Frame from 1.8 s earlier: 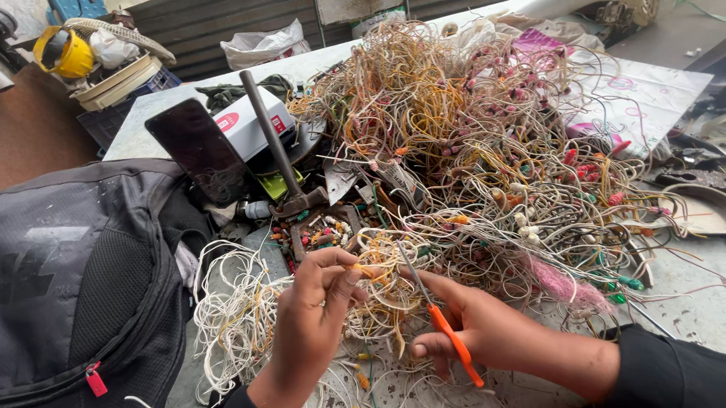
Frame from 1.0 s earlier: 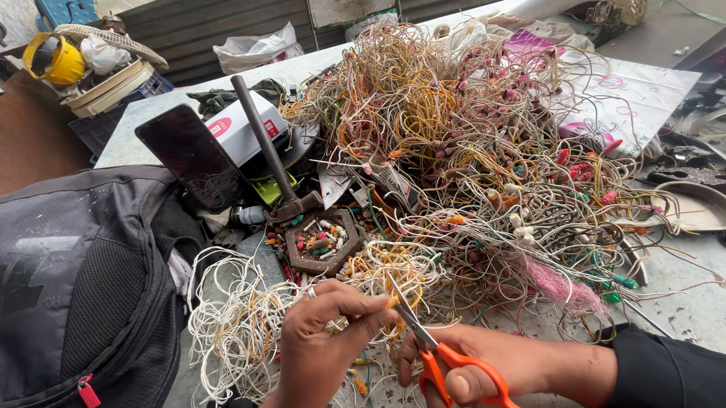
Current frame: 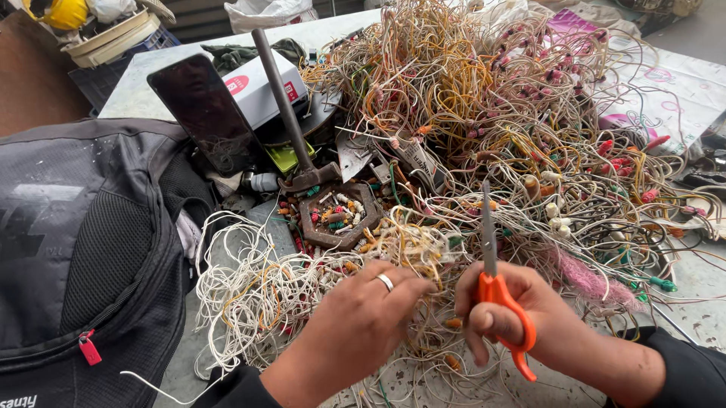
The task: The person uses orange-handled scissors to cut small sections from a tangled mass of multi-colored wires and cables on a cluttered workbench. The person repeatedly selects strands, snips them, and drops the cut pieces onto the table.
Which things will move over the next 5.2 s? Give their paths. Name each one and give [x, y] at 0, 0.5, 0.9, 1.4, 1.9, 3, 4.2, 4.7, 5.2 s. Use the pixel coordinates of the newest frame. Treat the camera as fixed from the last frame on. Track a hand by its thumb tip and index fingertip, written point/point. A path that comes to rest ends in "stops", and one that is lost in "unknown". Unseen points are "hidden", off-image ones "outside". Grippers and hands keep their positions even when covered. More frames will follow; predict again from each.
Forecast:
orange-handled scissors: [491, 281] [453, 349] [452, 348] [460, 338] [458, 338] [522, 282] [472, 292] [469, 292] [464, 313]
small tangle of white and yellow wires: [406, 258] [397, 263] [416, 266] [430, 267] [430, 268] [424, 261] [399, 253] stops
left hand: [404, 319]/[423, 284] [379, 266]/[385, 250] [395, 283]/[397, 269] [421, 312]/[421, 290] [422, 312]/[422, 289] [432, 310]/[448, 285] [375, 292]/[391, 279] [377, 292]/[394, 274] [387, 283]/[387, 274]
right hand: [479, 317]/[465, 309] [470, 399]/[444, 382] [493, 395]/[445, 397] [504, 368]/[442, 388] [497, 384]/[447, 382] [538, 329]/[493, 314] [455, 321]/[426, 286] [452, 320]/[427, 290] [452, 359]/[420, 313]

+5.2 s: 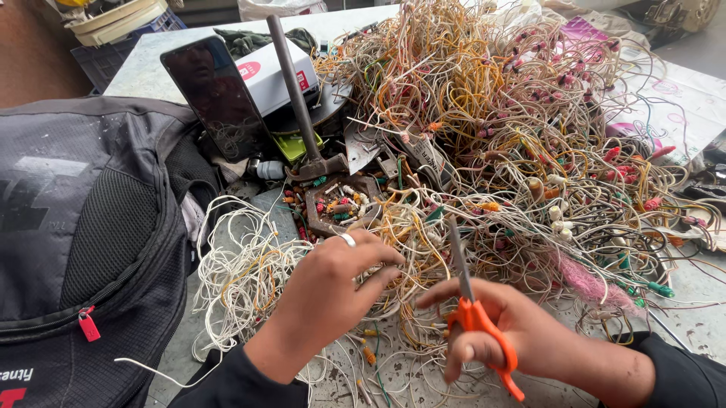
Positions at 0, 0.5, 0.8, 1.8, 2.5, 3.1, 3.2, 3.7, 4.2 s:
orange-handled scissors: [470, 306] [458, 333] [454, 340] [471, 332] [530, 266] [503, 264] [487, 275] [474, 287] [473, 286]
small tangle of white and yellow wires: [404, 247] [408, 256] [414, 257] [435, 260] [426, 253] [419, 266] [416, 266] [419, 266] [409, 271]
left hand: [395, 273]/[395, 264] [390, 280]/[392, 269] [381, 255]/[384, 243] [423, 303]/[431, 289] [420, 290]/[431, 279] [416, 263]/[407, 222] [408, 256]/[405, 230] [419, 268]/[399, 256] [398, 266]/[394, 253]
right hand: [456, 350]/[424, 306] [455, 383]/[418, 342] [482, 387]/[423, 370] [528, 369]/[443, 384] [524, 302]/[492, 297] [479, 287]/[466, 284] [464, 302]/[453, 296] [454, 316]/[444, 307] [453, 314]/[443, 308]

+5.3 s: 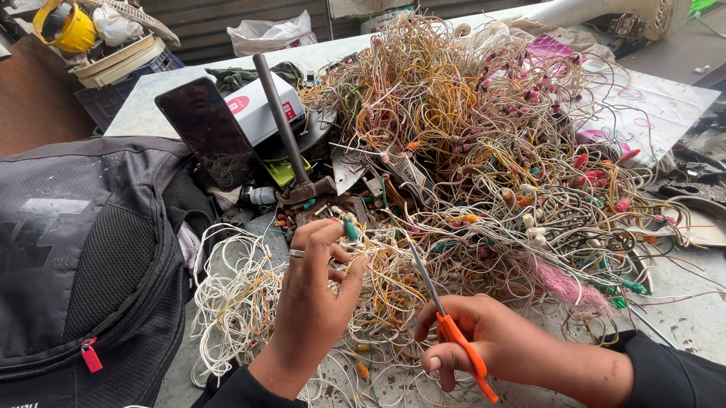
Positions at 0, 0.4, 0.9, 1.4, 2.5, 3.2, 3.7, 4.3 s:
orange-handled scissors: [445, 322] [445, 322] [444, 328] [444, 323] [440, 329] [444, 343] [446, 351] [460, 324]
small tangle of white and yellow wires: [380, 278] [369, 277] [378, 281] [388, 289] [385, 290] [373, 286] [385, 282] [388, 263]
left hand: [364, 265]/[345, 233] [357, 251]/[313, 220] [362, 256]/[336, 220] [386, 266]/[378, 256] [385, 284]/[381, 269] [349, 260]/[347, 249] [393, 309]/[390, 288] [405, 296]/[426, 271]
right hand: [427, 361]/[420, 343] [428, 363]/[420, 343] [424, 368]/[420, 349] [425, 364]/[419, 344] [422, 375]/[425, 360] [447, 394]/[429, 371] [473, 401]/[436, 389] [451, 373]/[448, 354]

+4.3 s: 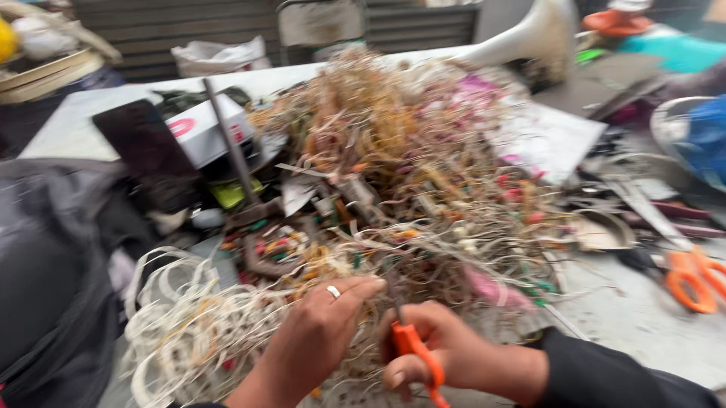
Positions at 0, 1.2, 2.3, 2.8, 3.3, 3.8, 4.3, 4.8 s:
orange-handled scissors: [403, 331] [358, 358] [386, 357] [395, 352] [392, 382] [405, 304] [408, 320] [404, 329]
small tangle of white and yellow wires: [335, 278] [323, 296] [341, 292] [337, 294] [319, 306] [306, 273] [237, 254] [246, 254]
left hand: [352, 309]/[371, 283] [304, 302]/[299, 287] [362, 331]/[354, 324] [339, 316]/[333, 314] [285, 269]/[280, 237] [253, 260]/[266, 261] [123, 236]/[125, 224] [285, 294]/[289, 254]
right hand: [395, 378]/[393, 362] [378, 398]/[353, 384] [407, 403]/[375, 393] [386, 403]/[398, 384] outside [387, 323]/[366, 298] [380, 350]/[372, 295] [376, 363]/[365, 310]

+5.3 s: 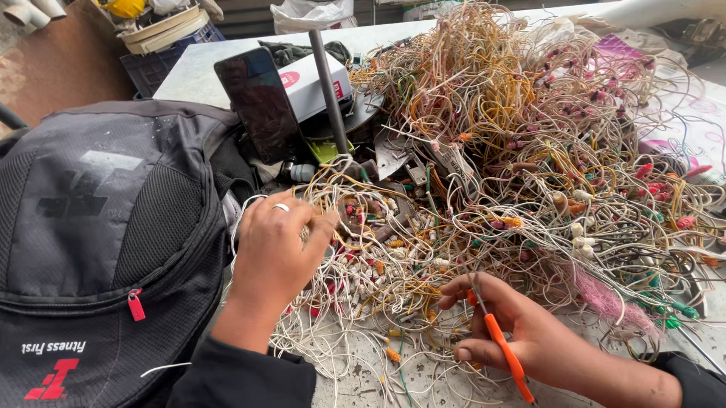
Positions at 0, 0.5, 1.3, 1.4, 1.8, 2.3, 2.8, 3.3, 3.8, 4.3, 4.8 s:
orange-handled scissors: [489, 320] [487, 326] [514, 321] [514, 312] [532, 291] [539, 293] [531, 300] [498, 326] [478, 324] [491, 301] [487, 307]
small tangle of white and yellow wires: [346, 210] [367, 209] [442, 255] [445, 253] [432, 250] [432, 249] [430, 246] [429, 278] [428, 257] [413, 275] [415, 279]
left hand: [325, 219]/[316, 215] [373, 211]/[357, 180] [432, 270]/[423, 261] [434, 274]/[428, 270] [428, 293]/[459, 270] [437, 298]/[438, 284] [454, 319]/[463, 287] [428, 264]/[425, 265] [439, 295]/[432, 295] [415, 260]/[413, 251] [418, 271]/[407, 253]
right hand: [458, 351]/[442, 290] [459, 360]/[441, 296] [475, 344]/[466, 294] [477, 337]/[472, 293] [488, 326]/[481, 280] [493, 328]/[488, 274] [492, 314]/[490, 278] [462, 354]/[464, 294] [449, 366]/[457, 293] [461, 331]/[471, 307] [460, 350]/[467, 304]

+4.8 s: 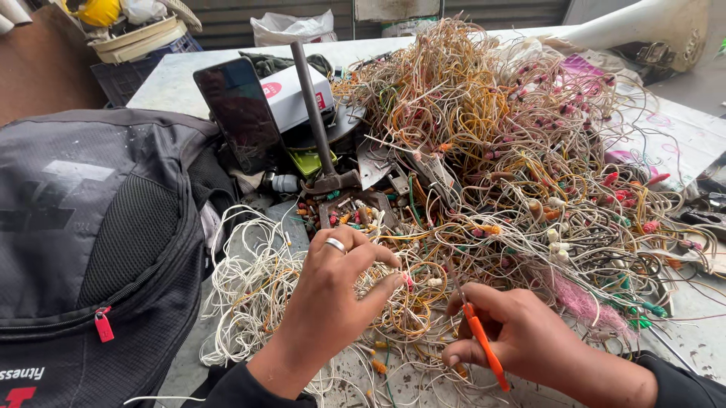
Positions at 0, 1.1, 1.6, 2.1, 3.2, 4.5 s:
orange-handled scissors: [471, 315] [521, 308] [490, 315] [468, 338] [465, 340] [470, 328]
small tangle of white and yellow wires: [399, 289] [403, 270] stops
short wire with pink connector: [406, 280] [474, 302] [439, 277] [426, 270] [440, 287] [457, 283]
left hand: [402, 281]/[392, 262] [472, 350]/[469, 304] [436, 309]/[431, 260] [422, 301]/[416, 292] [420, 291]/[423, 295] [442, 323]/[447, 316]
right hand: [445, 360]/[451, 312] [482, 320]/[477, 303] [455, 343]/[457, 312] [448, 387]/[446, 335] [449, 391]/[472, 365] [491, 377]/[443, 350]

